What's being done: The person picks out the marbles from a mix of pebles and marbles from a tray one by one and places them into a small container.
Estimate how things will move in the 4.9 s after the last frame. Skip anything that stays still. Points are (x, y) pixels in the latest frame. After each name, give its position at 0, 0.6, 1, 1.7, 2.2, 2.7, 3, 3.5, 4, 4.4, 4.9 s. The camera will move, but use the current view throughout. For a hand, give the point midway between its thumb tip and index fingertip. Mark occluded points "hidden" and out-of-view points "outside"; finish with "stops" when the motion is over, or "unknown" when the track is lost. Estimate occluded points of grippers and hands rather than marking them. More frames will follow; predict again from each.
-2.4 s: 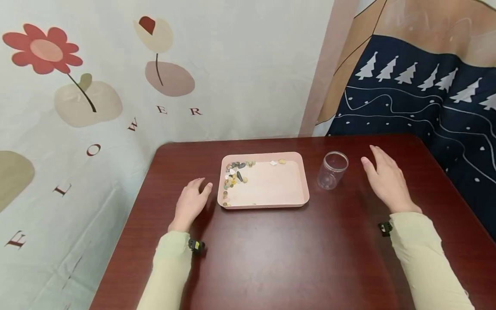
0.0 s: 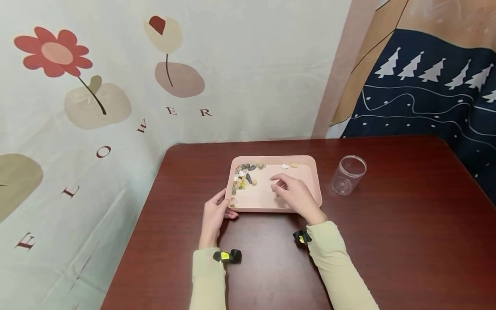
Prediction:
small olive-green marble: (233, 206) (233, 206) (233, 206) (233, 207) (233, 206) (234, 204) (234, 198) (246, 184) (270, 180) (291, 173) (321, 163)
right hand: (264, 183) (240, 195) (231, 200) (228, 207) (227, 208) (228, 207) (226, 200) (240, 185) (263, 181) (283, 173) (314, 163)

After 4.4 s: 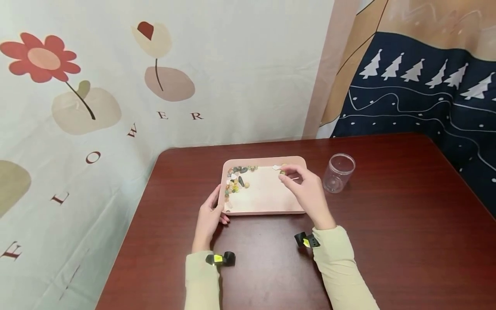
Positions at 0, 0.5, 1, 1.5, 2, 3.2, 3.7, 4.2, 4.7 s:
small olive-green marble: (281, 173) (311, 163) (334, 158) (350, 158) (350, 159) (349, 162) (348, 162) (338, 189) (338, 189)
right hand: (274, 174) (304, 163) (329, 159) (345, 158) (345, 160) stops

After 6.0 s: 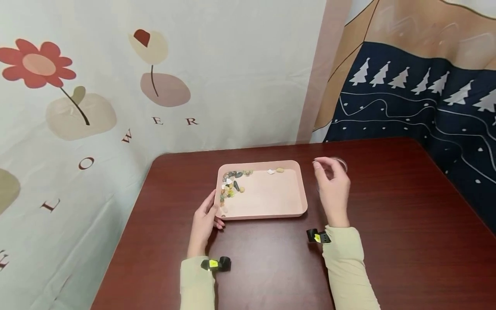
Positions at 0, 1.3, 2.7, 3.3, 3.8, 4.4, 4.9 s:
right hand: (310, 161) (245, 191) (226, 206) (222, 210) (218, 213) (213, 216) (214, 216)

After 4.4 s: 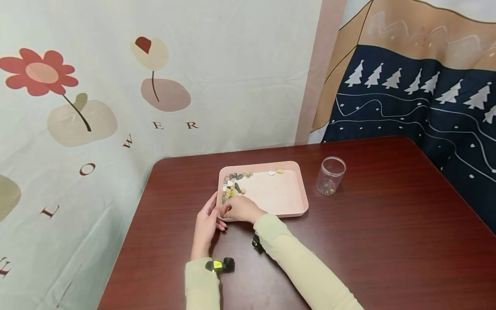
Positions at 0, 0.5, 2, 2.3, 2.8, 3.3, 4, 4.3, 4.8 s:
tiny dark marble: (224, 215) (223, 215) (227, 206) (231, 203) (237, 197) (244, 193) (260, 184) (267, 182) (280, 176)
right hand: (216, 218) (216, 218) (222, 209) (224, 205) (230, 198) (238, 195) (253, 186) (261, 183) (274, 178)

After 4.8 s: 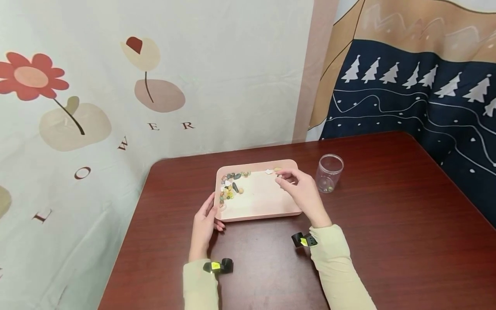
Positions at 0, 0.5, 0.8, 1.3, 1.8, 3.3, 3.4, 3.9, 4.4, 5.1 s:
tiny dark marble: (277, 176) (295, 168) (307, 164) (328, 161) (332, 160) (332, 161) (332, 161) (332, 162) (327, 190) (327, 190)
right hand: (270, 178) (288, 169) (301, 165) (323, 160) (327, 159) (326, 161) (326, 162) (326, 162) (326, 162) (339, 158)

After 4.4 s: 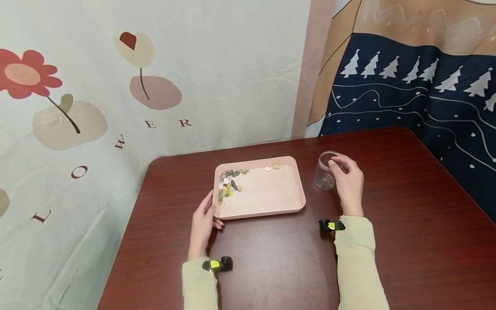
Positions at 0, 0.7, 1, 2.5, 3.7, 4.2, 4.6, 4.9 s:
right hand: (325, 159) (338, 155) (334, 154) (259, 177) (233, 196) (228, 205) (222, 208) (218, 209)

